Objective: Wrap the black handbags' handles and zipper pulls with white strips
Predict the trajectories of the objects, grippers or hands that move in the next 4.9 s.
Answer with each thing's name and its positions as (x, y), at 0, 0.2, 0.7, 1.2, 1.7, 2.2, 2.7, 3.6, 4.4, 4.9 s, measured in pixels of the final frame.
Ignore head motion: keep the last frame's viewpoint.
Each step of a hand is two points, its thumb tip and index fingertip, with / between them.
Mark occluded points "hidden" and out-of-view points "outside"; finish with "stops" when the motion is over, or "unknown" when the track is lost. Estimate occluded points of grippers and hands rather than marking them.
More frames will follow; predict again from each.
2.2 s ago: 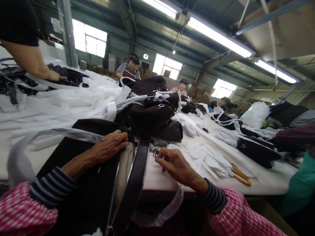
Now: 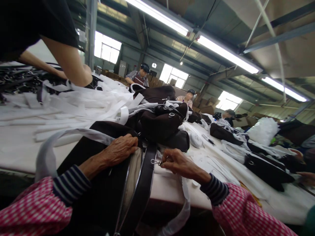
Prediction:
black handbag with white-wrapped handles: (106, 182) (105, 184) (106, 188) (108, 187) (108, 184) (108, 183) (108, 182) (107, 186) (105, 188) (104, 189)
left hand: (136, 146)/(135, 150) (136, 146)/(135, 150) (136, 147)/(135, 150) (136, 144)/(132, 148) (137, 146)/(133, 149) (138, 146)/(134, 149) (135, 148)/(135, 151) (133, 152)/(134, 151) (133, 151)/(134, 150) (130, 152)/(131, 153)
right hand: (163, 165)/(165, 165) (160, 167)/(163, 168) (150, 173)/(151, 172) (142, 159)/(143, 159) (140, 158)/(142, 157) (140, 157)/(142, 157) (138, 156)/(138, 157) (135, 157)/(135, 154) (134, 157)/(134, 157) (135, 160)/(134, 159)

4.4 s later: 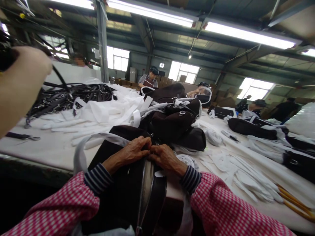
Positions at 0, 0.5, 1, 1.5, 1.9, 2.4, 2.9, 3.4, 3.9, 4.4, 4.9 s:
black handbag with white-wrapped handles: (126, 185) (125, 185) (126, 184) (128, 173) (129, 173) (128, 174) (128, 175) (129, 174) (129, 174) (129, 175) (129, 179)
left hand: (148, 151)/(148, 151) (145, 152)/(146, 153) (147, 152)/(146, 155) (153, 141)/(150, 144) (149, 136)/(146, 141) (151, 141)/(151, 142) (151, 143)/(152, 139) (151, 144)/(149, 139) (151, 147)/(150, 142) (150, 148)/(145, 145) (150, 146)/(149, 143)
right hand: (149, 157)/(149, 157) (150, 160)/(149, 158) (148, 156)/(149, 157) (163, 137)/(158, 142) (161, 138)/(158, 140) (154, 139)/(155, 141) (153, 140)/(153, 144) (151, 141)/(152, 146) (150, 144)/(152, 147) stops

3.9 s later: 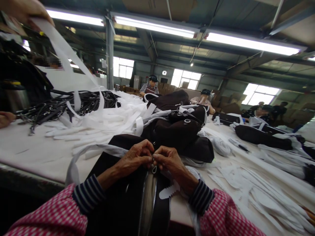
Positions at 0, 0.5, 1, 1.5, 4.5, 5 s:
black handbag with white-wrapped handles: (129, 190) (130, 191) (131, 197) (127, 201) (102, 207) (144, 104)
coiled white-wrapped strap: (192, 175) (192, 175) (192, 175) (190, 182) (127, 211) hidden
left hand: (155, 159)/(153, 153) (153, 160)/(148, 156) (153, 157)/(152, 154) (151, 152)/(147, 152) unknown
right hand: (153, 155)/(156, 159) (151, 157)/(154, 160) (152, 155)/(154, 159) (193, 197)/(190, 187) (156, 216)/(161, 207) unknown

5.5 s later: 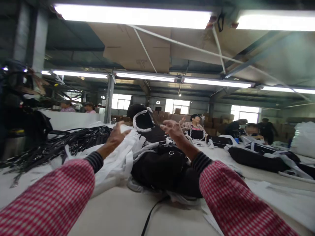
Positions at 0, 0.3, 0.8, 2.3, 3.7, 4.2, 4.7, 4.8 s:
black handbag with white-wrapped handles: (154, 136) (154, 136) (154, 136) (156, 137) (69, 193) (112, 85) (146, 165) (147, 167)
right hand: (161, 125)/(163, 124) (167, 154)/(166, 156) (163, 175)/(164, 161) (162, 142)/(161, 141) (138, 215)/(133, 222) (161, 119)/(161, 123) unknown

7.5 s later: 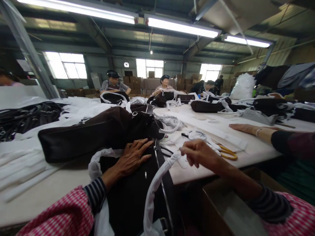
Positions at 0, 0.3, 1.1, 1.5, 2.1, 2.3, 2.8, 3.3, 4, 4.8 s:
black handbag with white-wrapped handles: (138, 190) (138, 192) (137, 193) (137, 196) (131, 201) (132, 200) (134, 199) (133, 198) (134, 194) (134, 178)
left hand: (149, 155)/(152, 143) (148, 152)/(151, 142) (147, 153)/(153, 146) (149, 160)/(158, 160) (141, 157)/(138, 165) (144, 160)/(142, 166) (143, 158)/(143, 163) (143, 157)/(143, 162) (147, 164)/(151, 168) (145, 176)/(148, 168)
right hand: (177, 149)/(182, 157) (157, 152)/(160, 149) (166, 193)/(167, 195) (159, 175)/(158, 175) (164, 165)/(167, 168) (163, 162)/(162, 162) (152, 155)/(152, 157) (156, 160)/(155, 162) (162, 170)/(156, 170) (174, 142)/(169, 142)

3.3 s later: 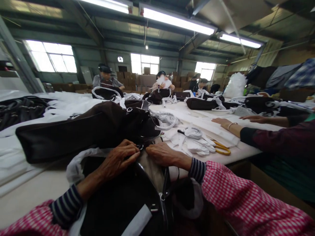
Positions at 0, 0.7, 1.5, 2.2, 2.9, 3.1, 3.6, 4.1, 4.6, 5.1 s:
black handbag with white-wrapped handles: (128, 197) (129, 192) (129, 176) (128, 175) (129, 194) (128, 194) (131, 194) (130, 194) (128, 195) (128, 191)
small light-green packet: hidden hidden hidden hidden (157, 146) (147, 157) hidden hidden hidden hidden
left hand: (139, 155)/(139, 159) (143, 161)/(147, 165) (141, 174)/(144, 165) (141, 163)/(142, 163) (140, 168)/(143, 164) (141, 168)/(143, 164) (141, 168)/(142, 165) (141, 169)/(140, 162) (141, 159)/(135, 163) (143, 160)/(138, 162)
right hand: (152, 157)/(151, 159) (159, 167)/(153, 167) (171, 138)/(166, 138) (167, 130)/(166, 128) (162, 147)/(163, 150) (153, 159)/(154, 162) unknown

